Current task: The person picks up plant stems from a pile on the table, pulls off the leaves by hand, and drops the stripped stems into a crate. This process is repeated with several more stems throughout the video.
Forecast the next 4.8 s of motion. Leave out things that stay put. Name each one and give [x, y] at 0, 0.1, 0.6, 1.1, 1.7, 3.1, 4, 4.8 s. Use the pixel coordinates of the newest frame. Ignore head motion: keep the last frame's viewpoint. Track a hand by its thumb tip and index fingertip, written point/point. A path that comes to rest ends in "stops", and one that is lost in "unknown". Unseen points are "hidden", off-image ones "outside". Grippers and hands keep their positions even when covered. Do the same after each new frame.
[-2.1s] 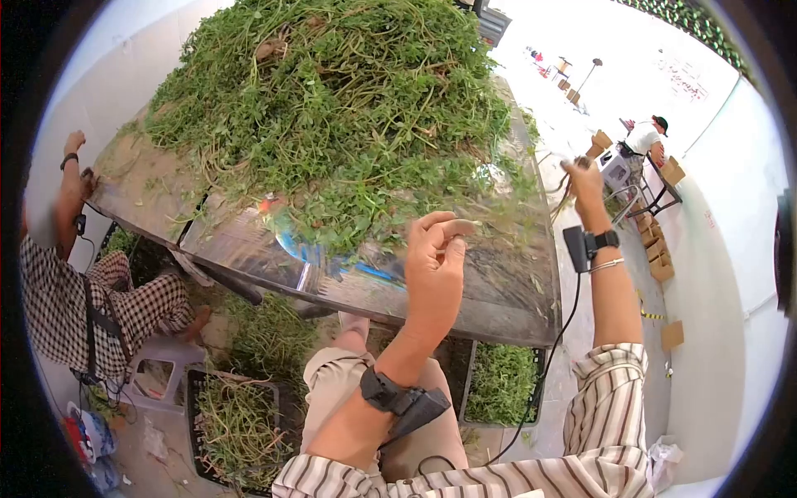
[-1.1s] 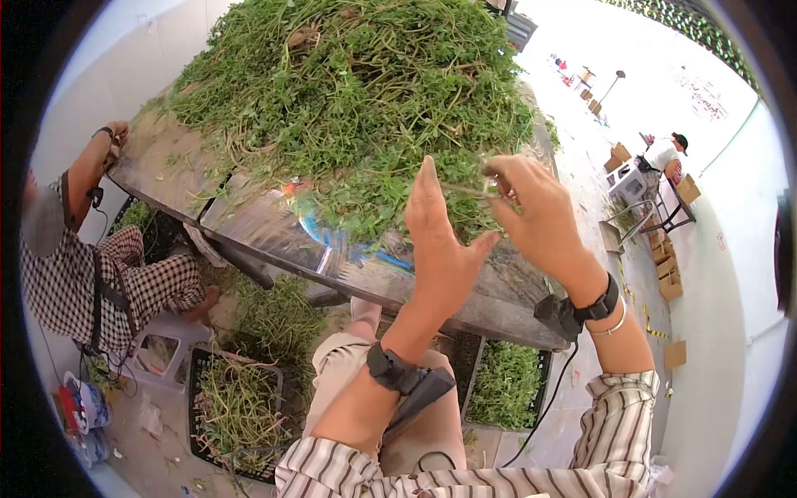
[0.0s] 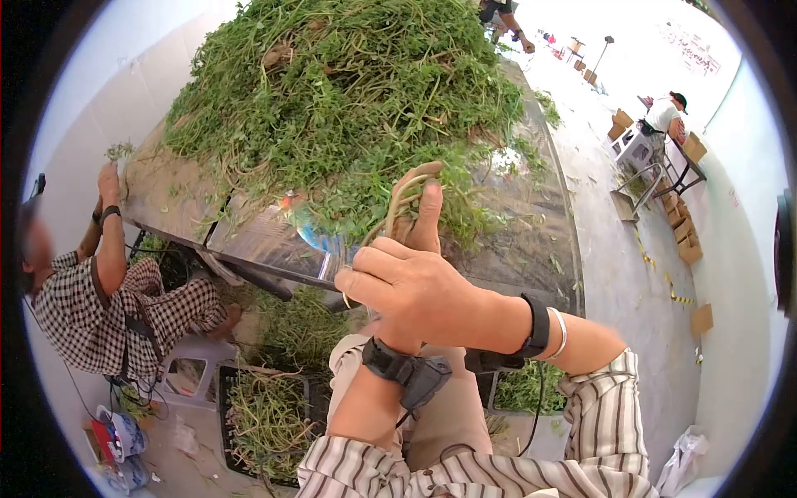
bunch of leafy plant stems: [423, 193] [422, 194] [428, 203] [427, 206] [427, 205] [421, 208] [418, 207] [426, 211]
left hand: [418, 188]/[426, 177] [400, 194]/[424, 189] [398, 184]/[432, 183] [435, 187]/[445, 182] [449, 192]/[447, 186] [414, 185]/[426, 184] [409, 188]/[427, 174] [424, 193]/[445, 190]
right hand: [377, 309]/[349, 283] [380, 305]/[354, 277] [507, 219]/[503, 202] [481, 200]/[481, 187] [473, 209]/[478, 197] [474, 240]/[469, 232] [453, 249]/[455, 241] [448, 243]/[458, 245]

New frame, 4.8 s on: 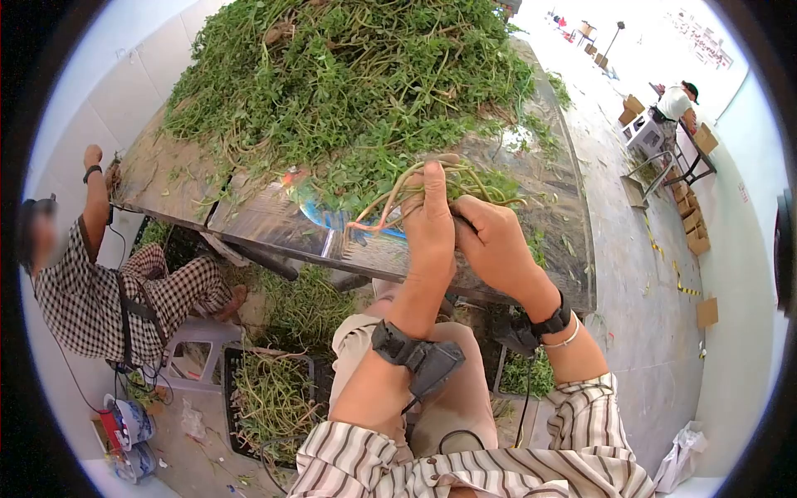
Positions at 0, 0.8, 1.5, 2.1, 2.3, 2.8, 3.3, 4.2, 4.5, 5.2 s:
bunch of leafy plant stems: [433, 184] [432, 196] [430, 198] [436, 199] [443, 199] [447, 200] [444, 197] stops
handful of plucked green leaves: hidden hidden hidden [564, 227] [568, 228] [540, 203] [509, 207] [554, 182] [539, 186] [511, 200]
left hand: [431, 166]/[453, 163] [421, 172]/[444, 184] [428, 173]/[456, 183] [382, 169]/[410, 166] [385, 166]/[413, 163] [392, 161]/[421, 165] stops
right hand: [456, 219]/[467, 221] [453, 244]/[457, 241] [458, 244]/[456, 237] [574, 210]/[562, 216] [579, 206]/[570, 209] [541, 195]/[530, 198] [506, 211]/[496, 198] [554, 152]/[545, 152] [523, 177]/[519, 180] [491, 212]/[482, 197]

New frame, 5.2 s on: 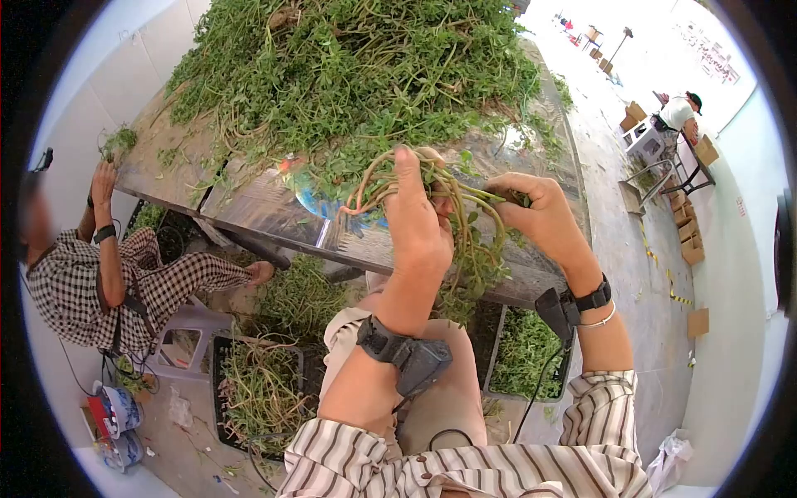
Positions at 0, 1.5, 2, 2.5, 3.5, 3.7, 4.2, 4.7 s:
bunch of leafy plant stems: [443, 193] [440, 194] [464, 199] [458, 194] [455, 195] [450, 190] [439, 204] [465, 196]
handful of plucked green leaves: [517, 199] [505, 206] [544, 220] [611, 304] hidden hidden hidden hidden
left hand: [397, 149]/[430, 159] [389, 150]/[426, 158] [426, 156]/[455, 165] [401, 160]/[433, 161] [404, 164]/[436, 160] [398, 166]/[429, 162] [381, 175]/[404, 172] [476, 177]/[478, 164]
right hand: [497, 211]/[487, 194] [493, 214]/[486, 199] [538, 193]/[531, 186] [623, 289]/[620, 284] [522, 247]/[519, 236] [514, 225]/[511, 215] [577, 213]/[570, 211] [546, 170]/[540, 158]

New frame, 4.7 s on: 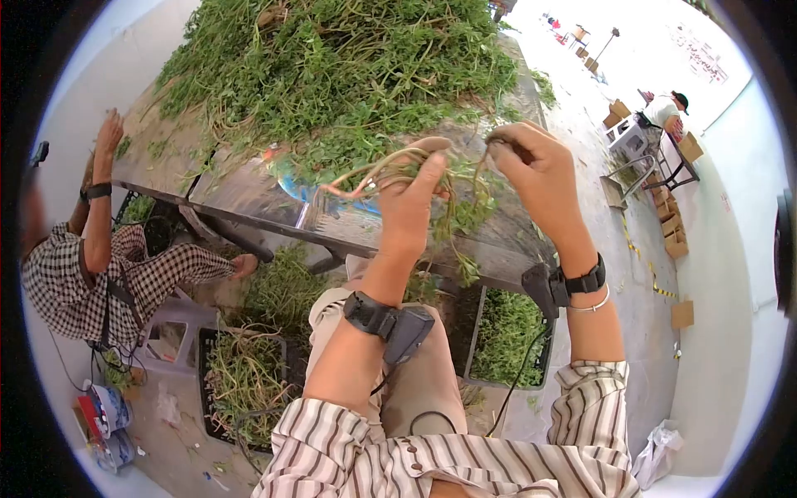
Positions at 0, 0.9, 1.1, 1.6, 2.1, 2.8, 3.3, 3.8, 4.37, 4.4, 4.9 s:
bunch of leafy plant stems: [430, 174] [417, 172] [417, 171] [413, 168] [416, 170] [404, 168] stops
handful of plucked green leaves: hidden hidden hidden [514, 163] [483, 171] [507, 199] [458, 185] [494, 194] [471, 210] [469, 210] [465, 218]
left hand: [440, 156]/[443, 146] [416, 146]/[418, 142] [413, 146]/[416, 141] [402, 145]/[404, 141] [408, 145]/[410, 144] [392, 146]/[394, 144] [398, 147]/[402, 145] [376, 145]/[381, 141] [386, 147]/[389, 144] [387, 147]/[389, 143] [392, 150]/[395, 147]
right hand: [504, 148]/[500, 138] [470, 184]/[472, 175] [468, 185]/[468, 174] [513, 149]/[505, 146] [469, 173]/[468, 164] [505, 164]/[496, 162] [454, 186]/[449, 179] [496, 189]/[497, 187] [455, 212]/[464, 212] [451, 213]/[463, 212] [456, 218]/[460, 210]

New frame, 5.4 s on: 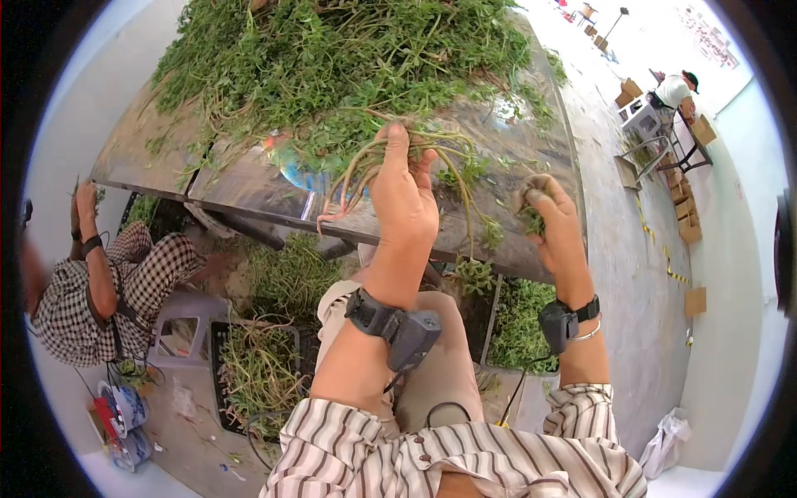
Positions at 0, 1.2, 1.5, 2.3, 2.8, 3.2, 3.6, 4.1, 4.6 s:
bunch of leafy plant stems: [413, 152] [416, 150] [416, 151] [409, 145] [409, 146] [406, 146] [408, 143] [434, 154] [444, 157]
handful of plucked green leaves: [532, 218] [508, 237] [489, 250] [552, 222] [498, 248] [504, 251] [558, 264] hidden hidden
left hand: [392, 129]/[395, 124] [387, 128]/[396, 127] [386, 128]/[397, 126] [377, 127]/[387, 121] [378, 126]/[387, 120] [374, 126]/[384, 121] [370, 125]/[384, 121] [394, 130]/[408, 127] [409, 133]/[422, 131]
right hand: [535, 190]/[526, 187] [497, 232]/[494, 229] [482, 255]/[481, 244] [561, 199]/[555, 195] [481, 248]/[470, 235] [488, 248]/[485, 247] [571, 242]/[567, 239] [590, 310]/[595, 298] [542, 208]/[540, 199]

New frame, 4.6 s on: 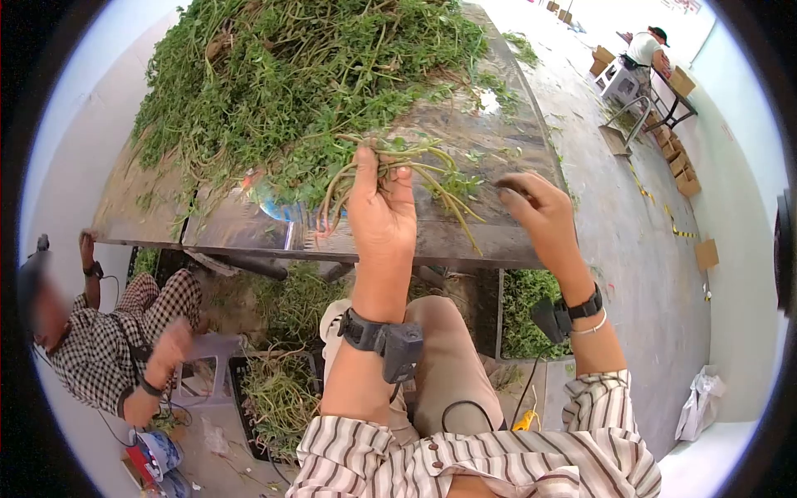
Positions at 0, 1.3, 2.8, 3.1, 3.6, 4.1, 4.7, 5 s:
bunch of leafy plant stems: [396, 167] [391, 169] [401, 171] [402, 171] [393, 168] [392, 171] [379, 171] [382, 177]
handful of plucked green leaves: hidden [466, 189] [478, 193] [472, 183] [468, 176] [480, 180] [553, 204] [592, 271]
left hand: [357, 151]/[371, 147] [361, 149]/[372, 142] [369, 154]/[375, 148] [370, 154]/[377, 148] [362, 153]/[369, 147] [362, 155]/[367, 149] [345, 154]/[354, 147] [353, 158]/[358, 151]
right hand: [508, 195]/[505, 187] [470, 191]/[464, 180] [487, 189]/[481, 182] [485, 182]/[470, 171] [480, 170]/[469, 164] [485, 170]/[474, 161] [568, 188]/[559, 174] [603, 262]/[600, 247]

